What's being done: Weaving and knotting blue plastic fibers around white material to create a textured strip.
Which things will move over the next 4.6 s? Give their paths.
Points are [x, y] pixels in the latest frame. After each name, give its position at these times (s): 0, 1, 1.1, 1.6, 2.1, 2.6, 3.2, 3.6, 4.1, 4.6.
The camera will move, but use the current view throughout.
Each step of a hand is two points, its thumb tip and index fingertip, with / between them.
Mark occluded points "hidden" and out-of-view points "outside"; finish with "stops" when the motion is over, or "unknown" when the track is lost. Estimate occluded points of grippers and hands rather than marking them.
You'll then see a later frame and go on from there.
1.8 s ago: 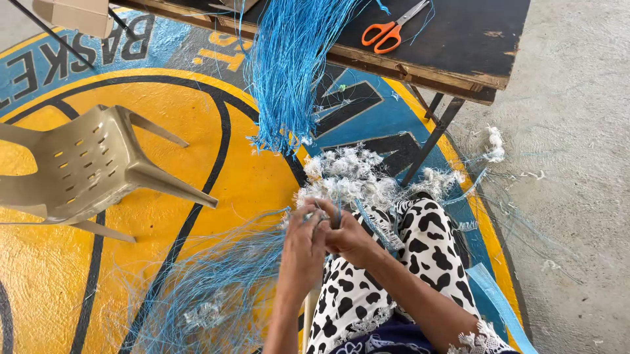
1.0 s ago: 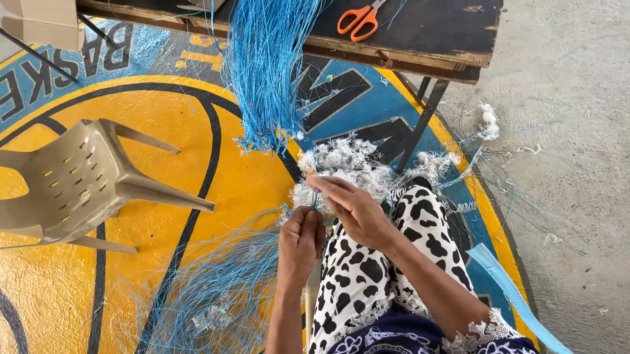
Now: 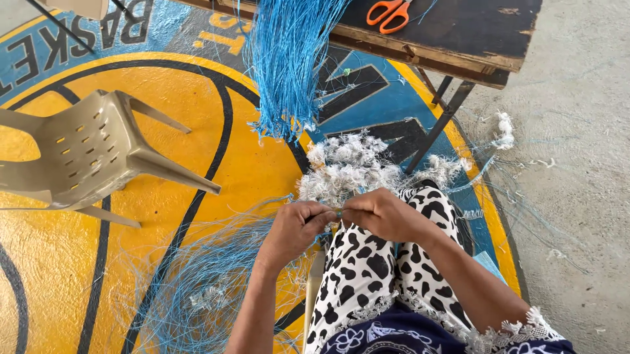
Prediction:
bundle of blue plastic fibers: [337, 210] [317, 198] [322, 205] [310, 191] [322, 211] [321, 206] [338, 208] [314, 208] [181, 249] [238, 241]
left hand: [330, 213]/[331, 214] [313, 197]/[312, 213] [322, 209]/[324, 221] [312, 194]/[307, 197] [324, 213]/[320, 214] [317, 210]/[325, 226] [327, 228]/[326, 223] [279, 247]/[285, 243] outside/[41, 353] [216, 299]/[194, 279]
right hand: [345, 218]/[344, 224] [330, 209]/[331, 210] [335, 212]/[334, 214] [328, 201]/[318, 191] [330, 208]/[329, 206] [329, 212]/[332, 211] [349, 192]/[347, 192] [363, 166]/[362, 170] [324, 164]/[325, 166] [290, 199]/[288, 187]

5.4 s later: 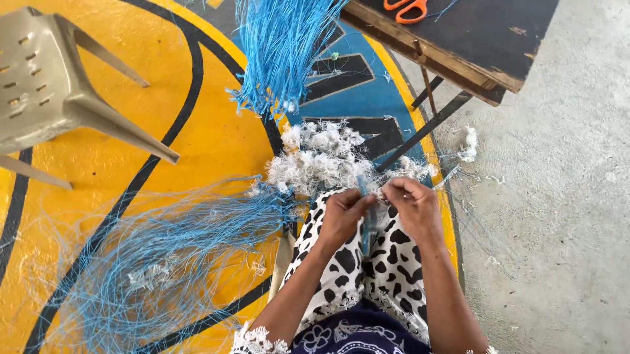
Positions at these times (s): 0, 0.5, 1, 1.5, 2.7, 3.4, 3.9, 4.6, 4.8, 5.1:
frayed blue and white woven strip: [368, 211] [400, 196] [358, 167] [339, 181] [385, 200] [386, 210] [355, 197] [347, 196] [359, 195] [366, 202]
left hand: [373, 199]/[377, 204] [390, 196]/[397, 208] [350, 165]/[355, 170] [333, 181]/[337, 178] [369, 200]/[373, 202] [380, 215]/[383, 209] [346, 185]/[349, 197] [338, 190]/[342, 185] [347, 190]/[353, 189] [353, 192]/[359, 190]
right hand: [384, 192]/[383, 189] [469, 156]/[454, 160] [373, 169]/[366, 177] [431, 113]/[428, 110] [380, 178]/[375, 183] [427, 139]/[417, 156] [355, 210]/[352, 176] [365, 142]/[382, 108] [348, 182]/[349, 176] [353, 180]/[353, 179]

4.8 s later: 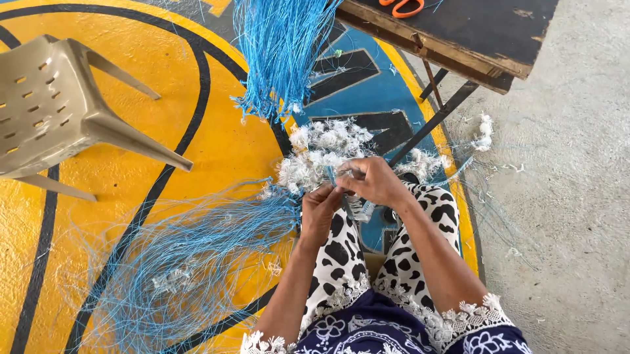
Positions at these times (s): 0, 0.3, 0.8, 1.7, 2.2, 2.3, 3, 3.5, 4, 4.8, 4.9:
frayed blue and white woven strip: [345, 193] [353, 199] [344, 186] [340, 188] [344, 185] [346, 184] [360, 220] [350, 210] [356, 213] [344, 210] [347, 211]
bundle of blue plastic fibers: hidden hidden hidden hidden hidden hidden [369, 183] [358, 190] [391, 151] [368, 180] [367, 184]
left hand: [339, 188]/[345, 186] [345, 190]/[351, 187] [340, 185]/[346, 185] [342, 186]/[341, 187] [347, 189]/[347, 185] [348, 189]/[348, 186] [376, 208]/[378, 199] [348, 177]/[355, 182] [341, 202]/[324, 177] [345, 202]/[329, 197] [345, 203]/[327, 196]
right hand: [338, 180]/[339, 173] [343, 177]/[344, 177] [357, 168]/[357, 173] [367, 166]/[363, 179] [350, 174]/[349, 177] [357, 170]/[354, 177] [398, 121]/[390, 142] [359, 193]/[360, 188] [382, 145]/[381, 165] [353, 190]/[355, 190] [353, 200]/[356, 200]

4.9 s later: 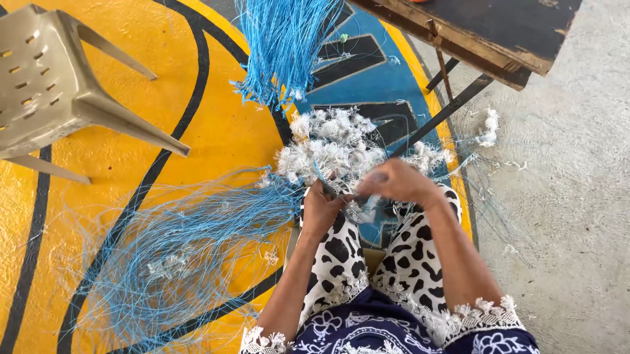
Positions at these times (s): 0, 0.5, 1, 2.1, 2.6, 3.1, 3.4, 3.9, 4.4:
frayed blue and white woven strip: [352, 205] [361, 205] [364, 196] [354, 192] [370, 210] [353, 192] [350, 195] [353, 198] [352, 184]
bundle of blue plastic fibers: [376, 178] [373, 157] [371, 176] [379, 175] [430, 121] [382, 169] [465, 106] [362, 176] [377, 172]
left hand: [352, 197]/[333, 188] [347, 190]/[344, 191] [349, 191]/[354, 188] [360, 193]/[359, 188] [374, 202]/[379, 203] [337, 182]/[339, 168] [323, 190]/[325, 188] [345, 191]/[345, 189] [341, 184]/[343, 184]
right hand: [361, 194]/[363, 194] [361, 163]/[369, 152] [353, 180]/[365, 190] [362, 175]/[358, 185] [435, 118]/[418, 141] [364, 170]/[366, 182] [427, 98]/[429, 132] [347, 182]/[347, 178] [357, 175]/[356, 179]

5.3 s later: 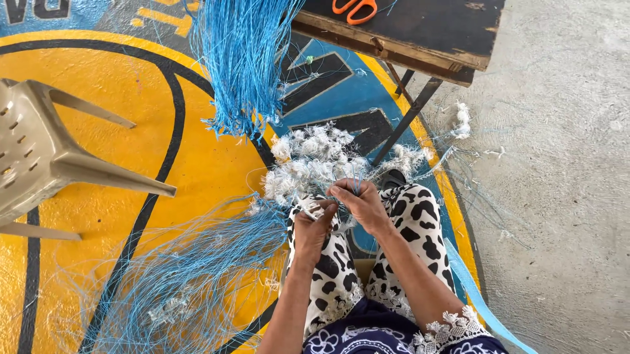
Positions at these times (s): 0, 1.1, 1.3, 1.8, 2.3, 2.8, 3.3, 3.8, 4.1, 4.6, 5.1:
frayed blue and white woven strip: [325, 208] [334, 254] stops
bundle of blue plastic fibers: [354, 188] [295, 147] [330, 123] [300, 194] [263, 227] [302, 222] [336, 196] [328, 190] [336, 182] [337, 184] [330, 201]
left hand: [334, 207]/[335, 203] [297, 223]/[257, 166] [285, 250]/[251, 216] [276, 215]/[297, 224] [180, 276]/[162, 262] [233, 252]/[219, 225] [317, 215]/[315, 214] [312, 205]/[317, 214] [324, 200]/[325, 204] [325, 200]/[328, 211] [324, 209]/[322, 215]
right hand: [334, 190]/[329, 193] [280, 142]/[272, 169] [312, 114]/[299, 144] [352, 79]/[340, 117] [380, 81]/[368, 116] [343, 144]/[324, 170] [381, 142]/[358, 152] [348, 171]/[337, 177] [348, 179]/[345, 152] [352, 180]/[343, 153] [350, 210]/[334, 194]

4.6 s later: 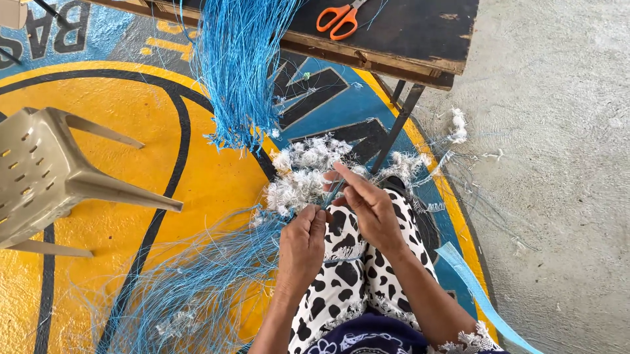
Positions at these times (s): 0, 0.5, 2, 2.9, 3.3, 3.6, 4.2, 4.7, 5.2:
bundle of blue plastic fibers: [333, 195] [327, 211] [319, 221] [305, 203] [297, 198] [311, 201] [305, 213] [322, 216] [295, 229]
left hand: [322, 211]/[325, 221] [321, 219]/[319, 225] [324, 226]/[321, 235] [305, 208]/[304, 212] [296, 203]/[295, 203] [311, 210]/[310, 215] [301, 216]/[305, 233] [319, 236]/[315, 233] [291, 237]/[292, 234]
right hand: [346, 190]/[336, 165] [347, 219]/[331, 205] [327, 219]/[328, 219] [314, 208]/[309, 197] [308, 203]/[307, 196] [318, 204]/[315, 200] [309, 219]/[312, 214] [327, 210]/[324, 209] [305, 246]/[292, 215]

